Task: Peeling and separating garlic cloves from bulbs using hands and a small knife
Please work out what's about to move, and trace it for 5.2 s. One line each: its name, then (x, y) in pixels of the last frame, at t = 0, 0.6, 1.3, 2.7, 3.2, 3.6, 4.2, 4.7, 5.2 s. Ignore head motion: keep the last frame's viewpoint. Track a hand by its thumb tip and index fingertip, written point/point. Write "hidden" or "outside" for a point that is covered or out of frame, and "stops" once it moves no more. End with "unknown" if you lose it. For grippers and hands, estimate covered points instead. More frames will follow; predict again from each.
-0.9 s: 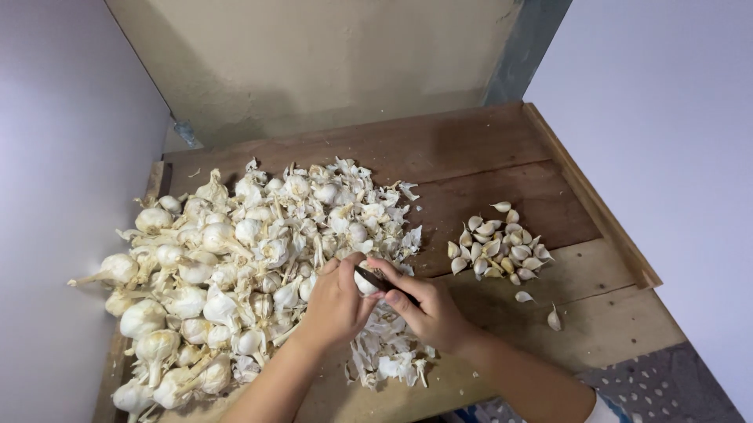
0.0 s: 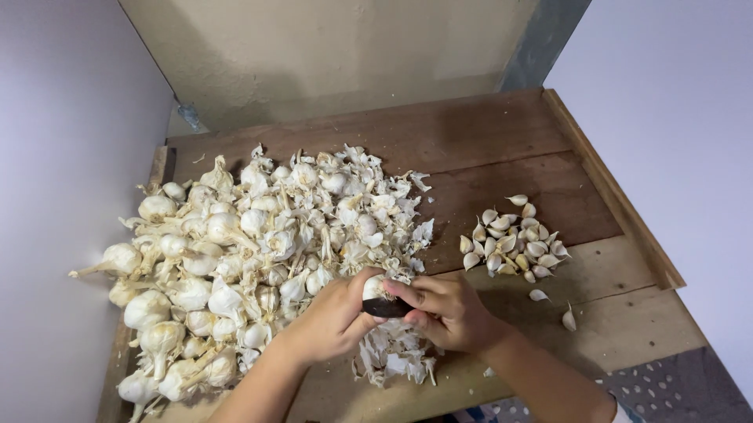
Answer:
white garlic bulb with stem: (376, 290) (377, 281) (375, 284) (375, 292) (377, 277) (389, 288) (385, 284) (372, 303) (375, 307)
small dark knife: (394, 308) (393, 294) (397, 304) (391, 302) (387, 278) (415, 266) (403, 300) (393, 286) (391, 299)
left hand: (381, 312)/(391, 289) (391, 293)/(376, 269) (384, 298)/(386, 273) (393, 312)/(391, 285) (392, 295)/(371, 272) (409, 313)/(392, 272) (397, 309)/(392, 273) (372, 327)/(383, 315) (383, 325)/(402, 278)
right hand: (413, 320)/(387, 287) (402, 307)/(384, 274) (409, 313)/(383, 270) (407, 308)/(381, 282) (400, 291)/(382, 266) (427, 264)/(417, 294) (409, 313)/(393, 256) (409, 292)/(387, 270) (402, 306)/(382, 298)

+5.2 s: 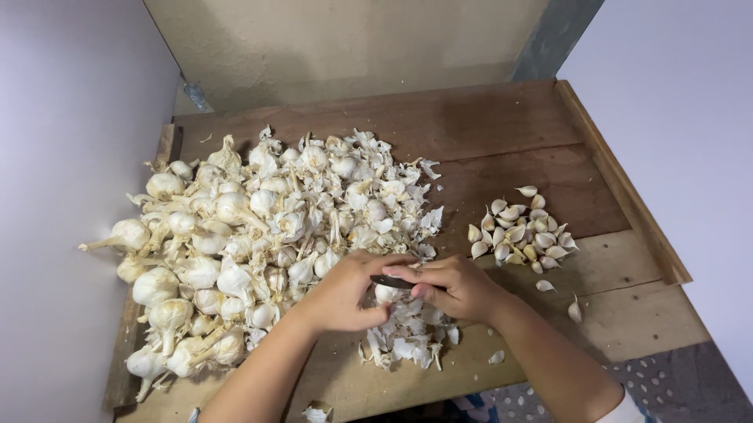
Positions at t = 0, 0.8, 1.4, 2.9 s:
white garlic bulb with stem: (388, 290) (382, 252) (391, 245) (393, 268)
small dark knife: (402, 283) (414, 268) (444, 242) (411, 280)
left hand: (397, 308)/(415, 262) (401, 274)/(392, 236) (387, 256)/(389, 228) (395, 288)/(399, 265)
right hand: (414, 291)/(393, 282) (426, 277)/(411, 233) (453, 251)/(432, 227) (417, 288)/(414, 251)

